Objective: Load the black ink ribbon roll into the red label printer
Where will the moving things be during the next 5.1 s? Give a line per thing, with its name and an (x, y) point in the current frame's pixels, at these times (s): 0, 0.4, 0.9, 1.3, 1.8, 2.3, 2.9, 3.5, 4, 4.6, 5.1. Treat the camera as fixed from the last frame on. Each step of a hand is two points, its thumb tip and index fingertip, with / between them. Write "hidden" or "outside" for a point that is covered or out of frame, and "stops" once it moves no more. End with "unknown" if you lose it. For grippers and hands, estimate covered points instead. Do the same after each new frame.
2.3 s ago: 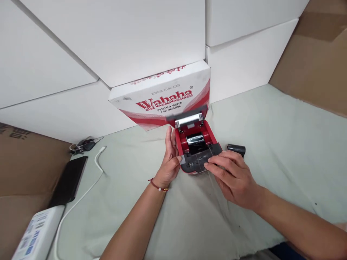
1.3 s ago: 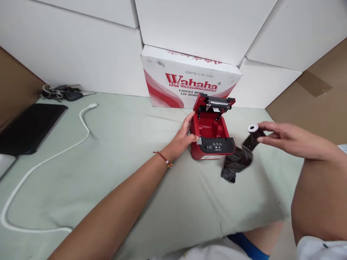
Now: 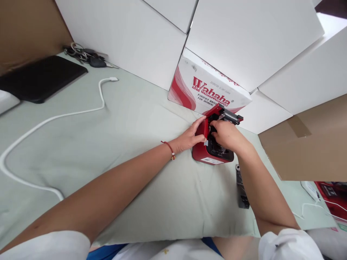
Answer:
black ink ribbon roll: (241, 177) (241, 177) (241, 177) (241, 177) (241, 177) (241, 177) (241, 177) (241, 177) (241, 177) (240, 174) (256, 162)
black ink ribbon roll: (215, 135) (213, 138) (215, 138) (218, 146) (218, 148) (216, 142) (214, 137) (269, 146) (232, 168) stops
left hand: (205, 140)/(207, 116) (206, 139)/(207, 118) (209, 112)/(209, 105) (218, 119)/(220, 127) (213, 140)/(214, 141) (208, 143)/(207, 112) (207, 139)/(208, 120) (114, 183)/(132, 164) unknown
right hand: (214, 133)/(209, 130) (224, 149)/(221, 140) (215, 162)/(214, 148) (217, 163)/(218, 151) (216, 163)/(219, 151) (215, 163)/(218, 151) (218, 137)/(213, 132) (261, 149)/(255, 140) (237, 158)/(233, 153) (240, 171)/(233, 164) (253, 162)/(239, 155)

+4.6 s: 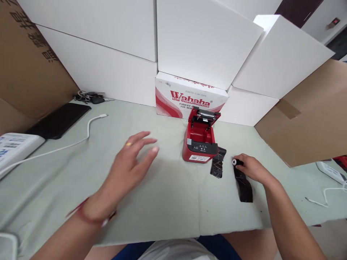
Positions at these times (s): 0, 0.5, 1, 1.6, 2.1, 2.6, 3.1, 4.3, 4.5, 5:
black ink ribbon roll: (239, 167) (230, 148) (201, 132) (195, 135) (204, 143) (203, 144) (203, 144) (218, 133) (239, 161) (237, 170)
left hand: (147, 156)/(149, 148) (191, 120)/(193, 123) (187, 120)/(190, 126) (186, 114)/(190, 110) (190, 118)/(198, 128) (194, 140)/(195, 138) (193, 142)/(188, 116) (191, 141)/(192, 122) stops
right hand: (238, 165)/(231, 159) (230, 148)/(219, 146) (199, 134)/(196, 134) (202, 156)/(196, 146) (204, 162)/(199, 147) (203, 163)/(197, 148) (203, 164)/(199, 146) (217, 137)/(215, 133) (240, 160)/(239, 158) (222, 155)/(216, 150)

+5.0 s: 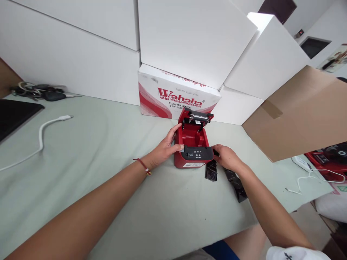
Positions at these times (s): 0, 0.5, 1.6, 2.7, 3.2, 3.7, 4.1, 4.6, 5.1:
black ink ribbon roll: (235, 181) (235, 181) (235, 181) (235, 181) (235, 181) (235, 181) (235, 181) (235, 181) (236, 174)
black ink ribbon roll: (214, 159) (195, 141) (195, 140) (196, 150) (196, 150) (195, 142) (229, 146) (215, 177) (215, 177)
left hand: (184, 145)/(182, 124) (184, 146)/(182, 123) (181, 128)/(177, 113) (186, 148)/(189, 141) (184, 149)/(179, 123) (184, 149)/(184, 126) stops
right hand: (215, 158)/(209, 153) (202, 143)/(194, 139) (199, 165)/(197, 153) (204, 168)/(200, 153) (202, 167)/(199, 155) (195, 140)/(191, 137) (223, 151)/(224, 149) (234, 162)/(229, 160) (233, 176)/(226, 173)

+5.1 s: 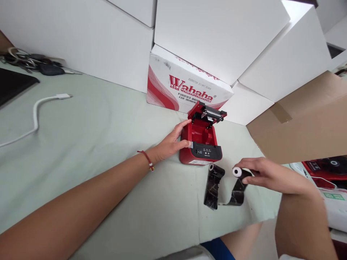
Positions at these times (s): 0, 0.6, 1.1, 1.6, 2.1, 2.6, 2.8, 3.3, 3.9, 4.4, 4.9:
black ink ribbon roll: (242, 176) (203, 139) (196, 140) (207, 138) (215, 145) (210, 146) (210, 146) (210, 146) (210, 146) (202, 140) (237, 171)
left hand: (191, 143)/(192, 120) (191, 144)/(190, 117) (192, 143)/(191, 117) (191, 109)/(191, 101) (196, 117)/(201, 118) (197, 144)/(201, 139) (198, 147)/(202, 131) (195, 144)/(189, 110) (196, 143)/(193, 115) (194, 142)/(193, 118) (192, 142)/(193, 119)
right hand: (239, 177)/(231, 173) (201, 138)/(196, 136) (206, 149)/(199, 142) (200, 164)/(193, 151) (204, 164)/(197, 153) (203, 165)/(200, 153) (204, 164)/(199, 154) (204, 164)/(199, 153) (217, 141)/(211, 138) (203, 140)/(201, 137) (239, 168)/(236, 167)

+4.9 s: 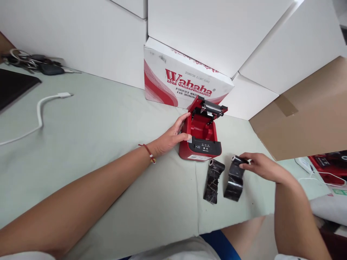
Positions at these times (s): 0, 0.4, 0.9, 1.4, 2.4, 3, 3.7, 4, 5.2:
black ink ribbon roll: (238, 165) (231, 171) (231, 171) (231, 171) (231, 171) (231, 171) (231, 171) (231, 171) (236, 180)
black ink ribbon roll: (216, 170) (216, 167) (211, 137) (201, 130) (210, 141) (206, 136) (206, 136) (202, 133) (216, 164)
left hand: (191, 136)/(192, 113) (191, 137)/(192, 113) (192, 136)/(192, 112) (193, 137)/(192, 112) (196, 117)/(201, 109) (196, 140)/(192, 105) (193, 138)/(189, 112) (194, 138)/(192, 113) (193, 137)/(192, 114)
right hand: (240, 163)/(237, 161) (216, 165)/(210, 159) (212, 139)/(205, 133) (199, 129)/(194, 124) (206, 163)/(201, 150) (207, 163)/(202, 151) (217, 144)/(210, 138) (203, 134)/(199, 129) (235, 177)/(229, 176)

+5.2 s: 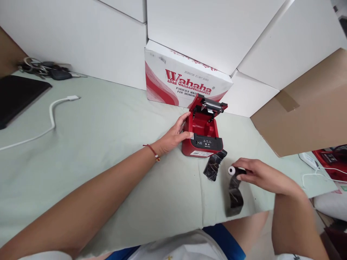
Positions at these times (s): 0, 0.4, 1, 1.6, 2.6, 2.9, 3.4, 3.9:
black ink ribbon roll: (237, 175) (211, 127) (198, 131) (204, 130) (207, 142) (207, 142) (204, 132) (247, 149)
left hand: (194, 133)/(192, 112) (194, 134)/(192, 112) (195, 134)/(193, 111) (193, 112)/(190, 96) (195, 135)/(189, 106) (194, 136)/(192, 109) (193, 136)/(193, 113) (193, 135)/(194, 113)
right hand: (236, 172)/(230, 171) (212, 129)/(207, 126) (204, 134)/(199, 127) (209, 155)/(205, 147) (213, 157)/(206, 147) (214, 156)/(208, 149) (203, 131)/(199, 128) (245, 153)/(243, 150)

